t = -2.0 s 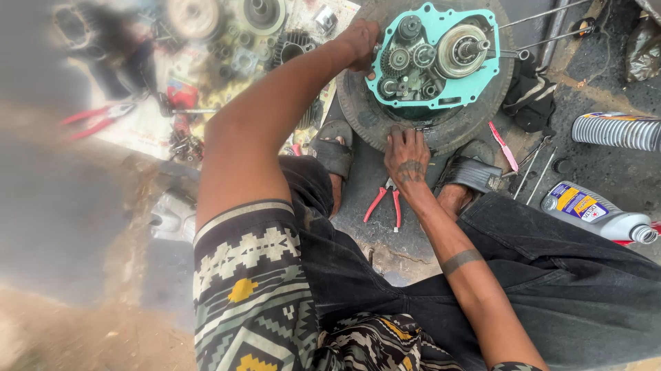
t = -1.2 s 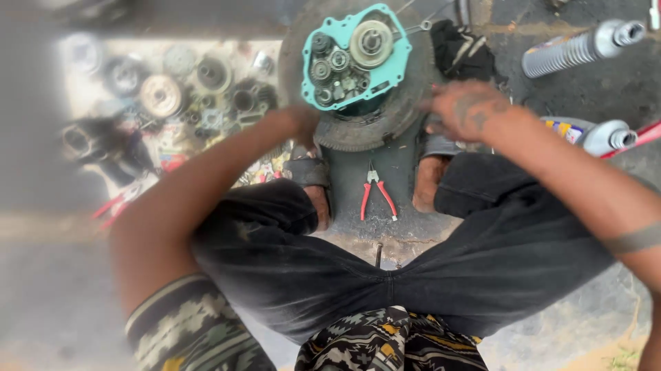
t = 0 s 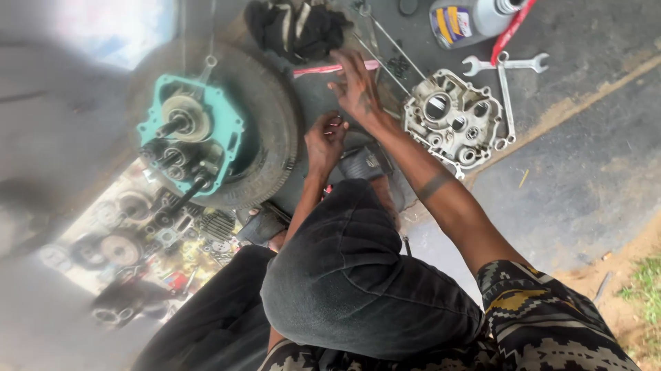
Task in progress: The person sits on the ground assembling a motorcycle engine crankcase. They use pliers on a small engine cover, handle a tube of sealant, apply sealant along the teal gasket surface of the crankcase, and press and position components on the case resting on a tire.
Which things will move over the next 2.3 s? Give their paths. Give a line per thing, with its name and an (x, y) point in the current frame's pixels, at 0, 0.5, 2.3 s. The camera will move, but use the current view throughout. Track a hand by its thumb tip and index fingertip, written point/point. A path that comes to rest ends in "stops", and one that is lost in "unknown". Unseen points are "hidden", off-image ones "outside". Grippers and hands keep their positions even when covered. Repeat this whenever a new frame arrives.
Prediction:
silver crankcase half with long studs: (452, 118) (452, 118) (123, 240)
small red sealant tube: (333, 125) (343, 139) (343, 139)
left hand: (345, 124)/(338, 113) (329, 110)/(320, 98) outside
right hand: (334, 85)/(334, 61) (497, 141)/(506, 139) outside

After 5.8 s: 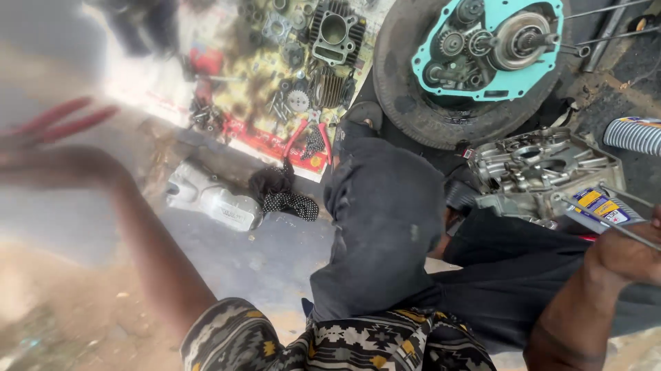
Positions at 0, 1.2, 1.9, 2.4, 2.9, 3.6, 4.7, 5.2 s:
large red-handled combination pliers: (52, 126) (641, 245) (660, 279) (544, 262) (509, 261) (471, 251) (469, 235) (496, 265)
silver crankcase half with long studs: (542, 173) hidden outside (572, 224) (567, 203) (559, 197) (573, 206) (578, 203)
left hand: (24, 136)/(6, 139) outside outside outside (637, 176)/(619, 159) (642, 162)/(629, 149) (642, 187)/(638, 169) (651, 171)/(644, 155)
right hand: outside/(647, 218) outside (615, 303)/(626, 275) (545, 299)/(532, 261) (528, 309)/(500, 263) (501, 296)/(464, 255) (471, 297)/(472, 239) (527, 350)/(488, 266)

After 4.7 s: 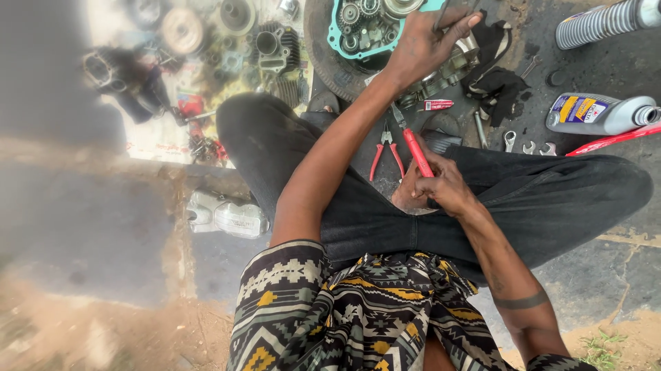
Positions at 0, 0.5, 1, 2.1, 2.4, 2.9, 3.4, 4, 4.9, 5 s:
large red-handled combination pliers: (413, 146) (430, 158) (634, 137) outside outside (462, 0) (461, 4) (430, 16) outside outside
silver crankcase half with long studs: (444, 70) (447, 66) (402, 112) (404, 150) (401, 151) (400, 152) (403, 151) (397, 153) stops
left hand: (476, 26)/(474, 16) (474, 10)/(471, 2) (476, 76)/(489, 66) (464, 132)/(474, 117) (466, 131)/(472, 121) (466, 132)/(472, 121) (468, 132)/(475, 125) (466, 129)/(472, 122) (467, 120)/(469, 114) (466, 119)/(468, 113)
right hand: (421, 192)/(409, 145) (458, 206)/(417, 156) (607, 228)/(624, 156) (510, 13)/outside (503, 15)/outside (483, 11)/outside (481, 13)/outside (450, 22)/(461, 2) (484, 8)/outside (487, 11)/outside

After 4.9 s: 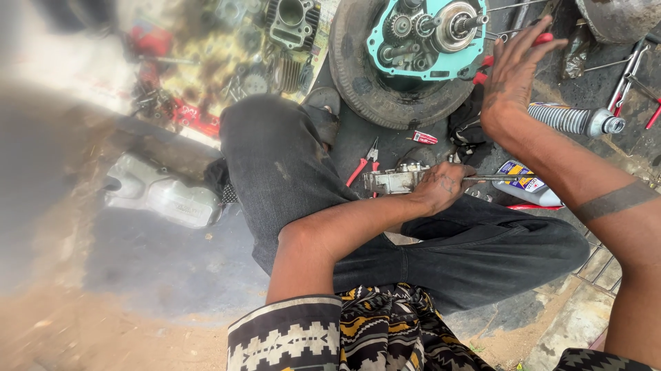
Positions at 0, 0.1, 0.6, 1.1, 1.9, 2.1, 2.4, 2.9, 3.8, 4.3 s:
large red-handled combination pliers: (492, 66) (495, 69) (533, 157) (482, 183) (452, 175) (457, 180) (446, 173) (441, 180) (435, 162) (438, 170)
silver crankcase half with long studs: (398, 180) (398, 182) (400, 165) (439, 132) (443, 138) (442, 139) (442, 141) (443, 145) (443, 139) (452, 148)
left hand: (477, 180)/(473, 173) (478, 180)/(473, 172) (457, 139)/(448, 137) (431, 82)/(431, 85) (435, 73)/(430, 85) (435, 71)/(429, 85) (453, 78)/(438, 91) (462, 87)/(446, 97) (479, 108)/(461, 105) (478, 141)/(466, 134)
right hand: (517, 92)/(500, 36) (518, 95)/(508, 33) (539, 192)/(528, 187) (490, 201)/(470, 197) (461, 187)/(443, 188) (466, 190)/(448, 189) (445, 205)/(447, 180) (442, 212)/(437, 179) (436, 172)/(430, 174) (443, 171)/(426, 167)

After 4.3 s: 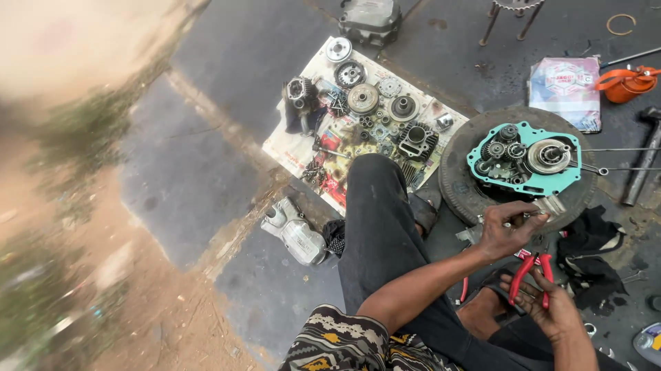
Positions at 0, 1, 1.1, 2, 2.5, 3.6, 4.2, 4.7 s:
large red-handled combination pliers: (534, 270) (547, 251) (552, 250) (549, 250) (534, 262) (563, 249) (657, 292) outside
silver crankcase half with long studs: (522, 222) (552, 212) (552, 213) (552, 221) (562, 231) (539, 223) (582, 259) (575, 298)
left hand: (546, 216)/(538, 213) (533, 220)/(530, 219) (534, 223)/(530, 221) (542, 254)/(536, 247) (540, 265)/(534, 257) (446, 142)/(460, 168) (456, 156)/(476, 185) (511, 161)/(514, 194)
right hand: (539, 270)/(522, 266) (559, 247)/(541, 244) (564, 245)/(545, 242) (537, 251)/(531, 248) (535, 249)/(522, 243) (548, 283)/(595, 265) outside outside

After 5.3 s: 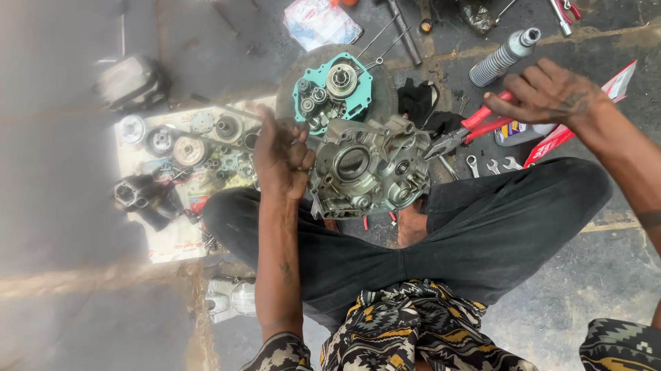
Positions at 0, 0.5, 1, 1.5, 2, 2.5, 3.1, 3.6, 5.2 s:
large red-handled combination pliers: (473, 126) (485, 99) (646, 60) outside outside (526, 34) (398, 87) (414, 123) (326, 103)
silver crankcase half with long studs: (370, 168) (377, 135) (339, 85) (446, 114) (488, 171) (481, 142) stops
small metal dowel pin: hidden hidden hidden hidden hidden hidden (360, 45) (323, 69) (262, 40)
left hand: (254, 113)/(289, 136) (231, 124)/(276, 135) (213, 100)/(253, 105) (420, 65)/(429, 85) (470, 97)/(475, 117) (456, 15)/outside (354, 44)/(348, 35) (317, 71)/(319, 64) unknown
right hand: (513, 92)/(487, 93) (517, 95)/(515, 71) (601, 85)/(651, 38) (607, 66)/(655, 37) (566, 64)/(625, 0) (527, 110)/(492, 60) (395, 118)/(385, 107) (405, 123)/(407, 131) (269, 42)/(264, 37)

